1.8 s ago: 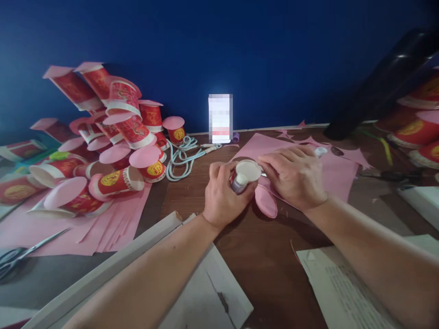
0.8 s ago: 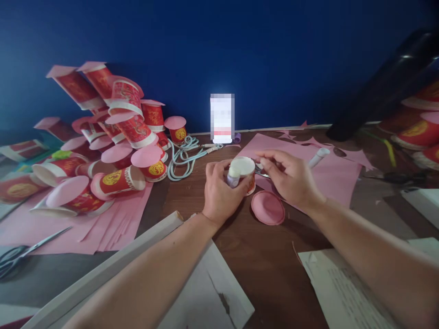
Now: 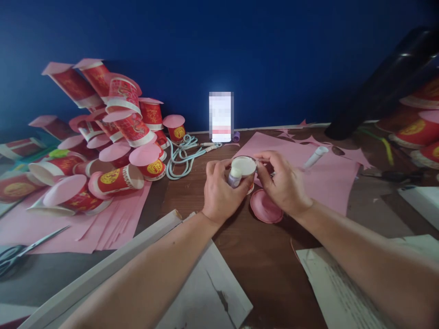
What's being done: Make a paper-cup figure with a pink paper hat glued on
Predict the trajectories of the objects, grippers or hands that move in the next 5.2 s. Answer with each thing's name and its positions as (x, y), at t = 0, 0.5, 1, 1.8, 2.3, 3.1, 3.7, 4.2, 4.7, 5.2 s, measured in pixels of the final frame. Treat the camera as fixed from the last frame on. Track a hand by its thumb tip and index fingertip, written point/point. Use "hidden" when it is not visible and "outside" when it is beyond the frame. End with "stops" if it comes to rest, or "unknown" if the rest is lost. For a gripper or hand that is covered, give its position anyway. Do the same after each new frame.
red paper cup with gold emblem: (245, 173) (244, 173) (235, 169) (236, 169) (240, 170) (242, 169) (233, 166) (235, 164) (240, 167) (239, 168)
purple glue stick: (235, 176) (233, 175) (224, 172) (227, 173) (230, 174) (231, 176) (221, 171) (224, 171) (229, 172) (229, 172)
left hand: (250, 177)/(236, 163) (249, 176)/(235, 163) (240, 169)/(226, 159) (243, 171)/(228, 161) (244, 174)/(231, 162) (246, 174)/(233, 161) (238, 168)/(223, 155) (238, 168)/(226, 154) (244, 172)/(232, 155) (245, 172)/(231, 156)
right hand: (257, 163)/(255, 157) (256, 168)/(256, 156) (250, 179)/(245, 160) (248, 183)/(246, 158) (263, 172)/(251, 149) (259, 170)/(247, 154) (262, 168)/(255, 156) (264, 168)/(253, 156) (262, 167)/(244, 155) (261, 167)/(246, 156)

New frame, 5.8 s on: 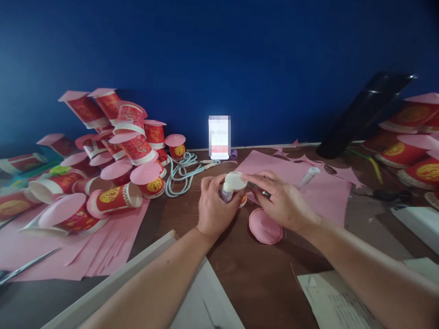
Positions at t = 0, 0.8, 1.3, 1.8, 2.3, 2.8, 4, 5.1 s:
pink paper cone hat: (265, 226) (265, 226) (265, 226) (265, 226) (271, 223) (259, 207) (251, 204) (246, 172)
left hand: (242, 191)/(230, 176) (241, 192)/(227, 176) (240, 190)/(227, 176) (239, 190)/(226, 177) (239, 191)/(227, 176) (244, 194)/(232, 177) (241, 190)/(228, 177) (240, 191)/(222, 169)
right hand: (258, 189)/(243, 175) (256, 191)/(245, 173) (252, 200)/(244, 176) (258, 194)/(250, 178) (272, 208)/(258, 207) (269, 198)/(246, 181) (263, 198)/(246, 181) (257, 172)/(253, 163)

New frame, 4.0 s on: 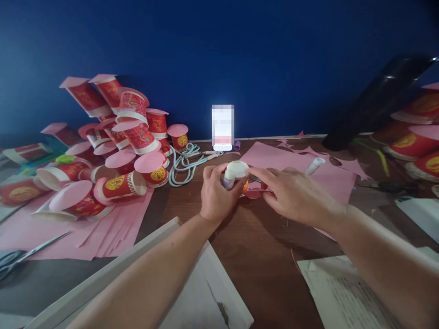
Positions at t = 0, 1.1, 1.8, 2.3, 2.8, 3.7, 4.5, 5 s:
purple glue stick: (228, 180) (227, 179) (221, 176) (220, 169) (228, 173) stops
pink paper cone hat: (254, 190) (251, 157) (250, 160) (238, 155) (245, 160) stops
left hand: (244, 179)/(231, 166) (243, 180)/(225, 158) (230, 169)/(226, 155) (225, 164)/(224, 159) (231, 169)/(231, 161) (232, 170)/(232, 164) stops
right hand: (266, 187)/(249, 170) (261, 160)/(257, 151) (261, 166)/(256, 148) (255, 185)/(249, 170) (252, 185)/(245, 175) (252, 183)/(244, 172) (250, 187)/(241, 170) (251, 188)/(240, 174)

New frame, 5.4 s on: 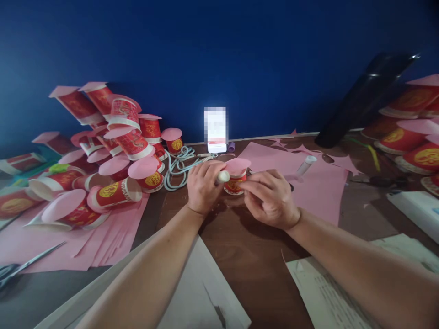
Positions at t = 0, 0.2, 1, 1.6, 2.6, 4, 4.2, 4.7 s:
purple glue stick: (223, 177) (223, 178) (224, 181) (226, 183) (230, 190) stops
left hand: (227, 174)/(226, 166) (225, 174)/(226, 166) (225, 178)/(227, 169) (226, 182)/(228, 170) (229, 185)/(232, 177) (227, 186)/(230, 160) stops
right hand: (248, 190)/(239, 184) (259, 176)/(259, 169) (250, 179)/(244, 161) (250, 180)/(243, 162) (247, 187)/(235, 174) (251, 181)/(253, 148) stops

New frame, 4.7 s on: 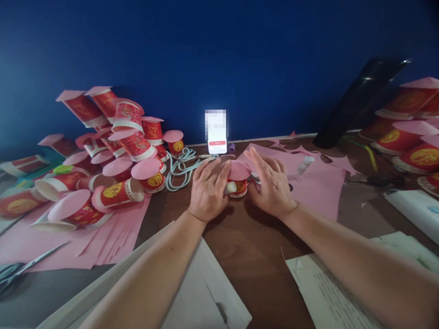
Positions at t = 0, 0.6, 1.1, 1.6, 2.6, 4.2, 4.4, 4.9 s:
red paper cup with gold emblem: (238, 186) (238, 186) (238, 186) (238, 186) (238, 186) (241, 170) (237, 172) (214, 167)
purple glue stick: (230, 187) (230, 188) (231, 188) (230, 188) (222, 184) hidden hidden (217, 186)
pink paper cone hat: (238, 170) (239, 171) (238, 169) (238, 170) (237, 169) (250, 155) (244, 158) (215, 151)
left hand: (227, 187)/(232, 162) (229, 187)/(235, 163) (231, 188)/(234, 164) (230, 188)/(235, 164) (223, 182)/(223, 158) (225, 176)/(219, 162) (241, 188)/(228, 164) (224, 172)/(204, 158)
right hand: (252, 180)/(250, 148) (253, 184)/(249, 150) (256, 188)/(247, 162) (259, 185)/(248, 161) (262, 179)/(267, 148) (246, 176)/(259, 146) (241, 181)/(255, 150) (241, 184)/(248, 154)

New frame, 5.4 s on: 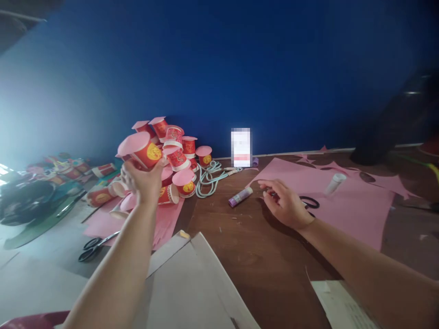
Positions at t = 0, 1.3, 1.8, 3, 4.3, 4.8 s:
red paper cup with gold emblem: (145, 156) (160, 167) stops
purple glue stick: (240, 196) (240, 196) (240, 196) (237, 199) (250, 192) (267, 191)
pink paper cone hat: (134, 143) (153, 158) stops
large flat white envelope: (185, 298) (185, 298) (200, 279) (206, 301) (212, 278) (212, 278)
left hand: (160, 160)/(135, 163) (141, 154)/(134, 147) (210, 180)/(208, 176) (246, 235)/(233, 234) (240, 204)/(237, 196) (249, 168)/(241, 153)
right hand: (267, 193)/(260, 184) (245, 240)/(230, 222) (231, 305)/(215, 291) (257, 201)/(240, 192) (253, 199)/(252, 183) (260, 191)/(261, 180)

